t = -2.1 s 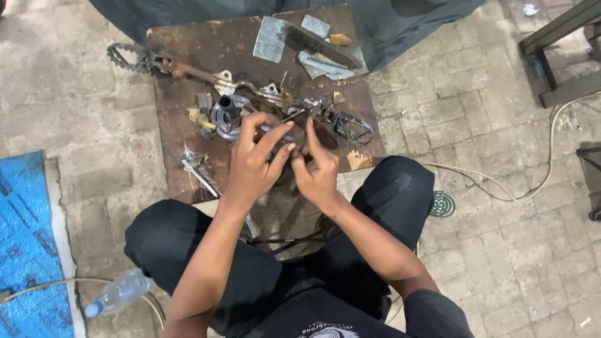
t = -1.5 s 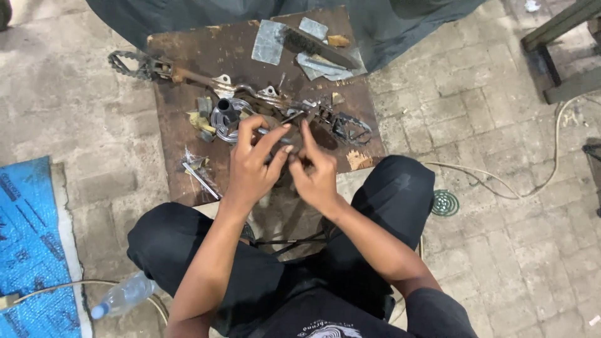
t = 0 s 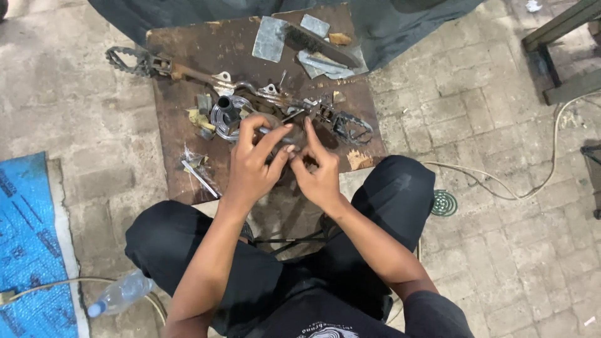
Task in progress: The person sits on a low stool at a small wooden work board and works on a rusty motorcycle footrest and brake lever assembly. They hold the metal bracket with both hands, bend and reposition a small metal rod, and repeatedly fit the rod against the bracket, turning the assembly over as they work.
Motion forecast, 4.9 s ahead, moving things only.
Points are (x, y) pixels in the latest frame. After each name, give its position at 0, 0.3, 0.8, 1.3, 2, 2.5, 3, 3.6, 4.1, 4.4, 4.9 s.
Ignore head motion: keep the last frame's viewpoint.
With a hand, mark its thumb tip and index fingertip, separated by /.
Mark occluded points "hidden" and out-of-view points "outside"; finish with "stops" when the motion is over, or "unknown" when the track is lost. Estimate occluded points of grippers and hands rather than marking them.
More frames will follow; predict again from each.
right hand: (297, 154)/(309, 120) (292, 164)/(304, 134) (293, 159)/(308, 123) (293, 165)/(307, 127) (287, 170)/(308, 130) (292, 161)/(311, 123) (286, 170)/(312, 129) (290, 159)/(314, 119) (283, 174)/(311, 130) (283, 167)/(310, 123) (279, 175)/(306, 128)

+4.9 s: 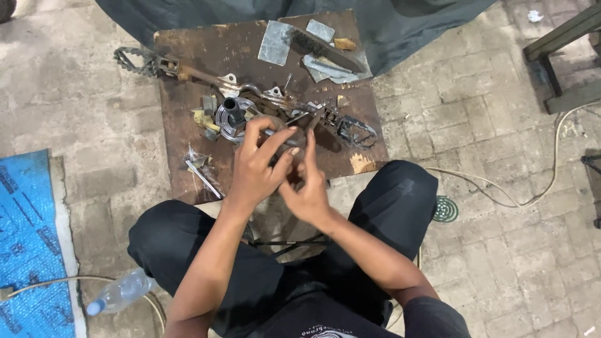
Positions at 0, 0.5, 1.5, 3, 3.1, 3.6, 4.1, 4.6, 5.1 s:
right hand: (281, 175)/(310, 130) (290, 162)/(313, 120) (293, 171)/(313, 121) (291, 172)/(311, 131) (295, 169)/(312, 130) (298, 160)/(314, 120) (292, 168)/(306, 127) (299, 154)/(312, 115) (294, 164)/(304, 127)

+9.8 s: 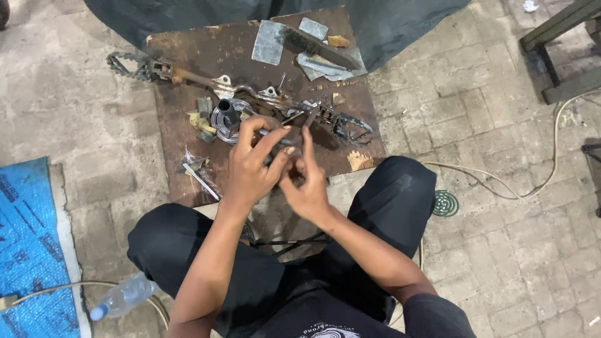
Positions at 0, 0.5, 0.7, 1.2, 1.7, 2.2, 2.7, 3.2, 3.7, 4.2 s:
right hand: (286, 171)/(308, 127) (288, 166)/(309, 123) (290, 165)/(313, 122) (285, 175)/(308, 130) (297, 162)/(310, 125) (297, 162)/(308, 131) (293, 163)/(305, 132) (297, 154)/(308, 124) (296, 157)/(307, 121) (291, 166)/(307, 129)

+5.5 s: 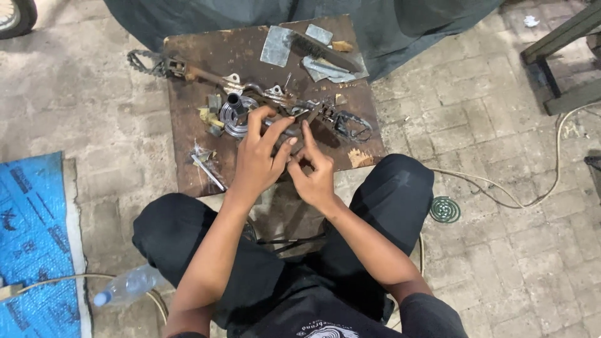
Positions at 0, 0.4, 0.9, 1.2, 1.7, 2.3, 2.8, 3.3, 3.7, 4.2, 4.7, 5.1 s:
bent metal brake lever: (285, 130) (285, 133) (289, 131) (288, 127) (294, 128) (289, 120) (285, 121) (282, 121) (286, 122) (291, 108) (292, 122) (292, 118)
left hand: (293, 134)/(295, 118) (295, 138)/(295, 122) (298, 138)/(299, 118) (299, 136)/(301, 119) (303, 140)/(301, 117) (301, 129)/(298, 108) (299, 128)/(296, 104) (291, 127)/(291, 101) (300, 129)/(299, 103) (304, 118)/(297, 93) (298, 128)/(296, 104) (300, 123)/(297, 99)
right hand: (294, 158)/(304, 122) (294, 157)/(304, 121) (300, 154)/(310, 118) (304, 149)/(314, 113) (301, 161)/(310, 116) (308, 144)/(311, 110) (296, 154)/(311, 110) (295, 158)/(307, 114) (297, 146)/(314, 101) (309, 136)/(314, 97) (302, 157)/(314, 120) (300, 146)/(317, 104)

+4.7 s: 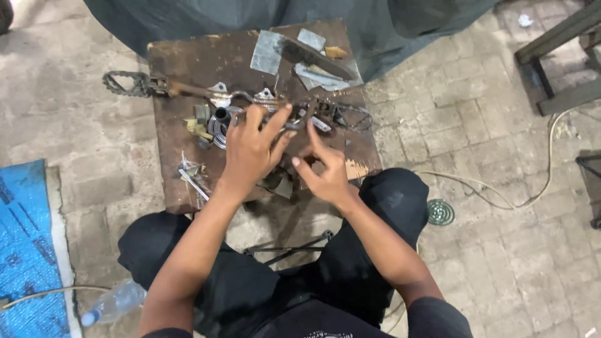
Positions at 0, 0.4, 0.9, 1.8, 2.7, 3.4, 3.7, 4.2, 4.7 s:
right hand: (297, 160)/(308, 122) (295, 148)/(311, 106) (287, 154)/(289, 132) (296, 152)/(310, 111) (298, 150)/(309, 105) (313, 126)/(313, 115) (315, 120)/(315, 112) (313, 130)/(314, 122) (317, 127)/(320, 107)

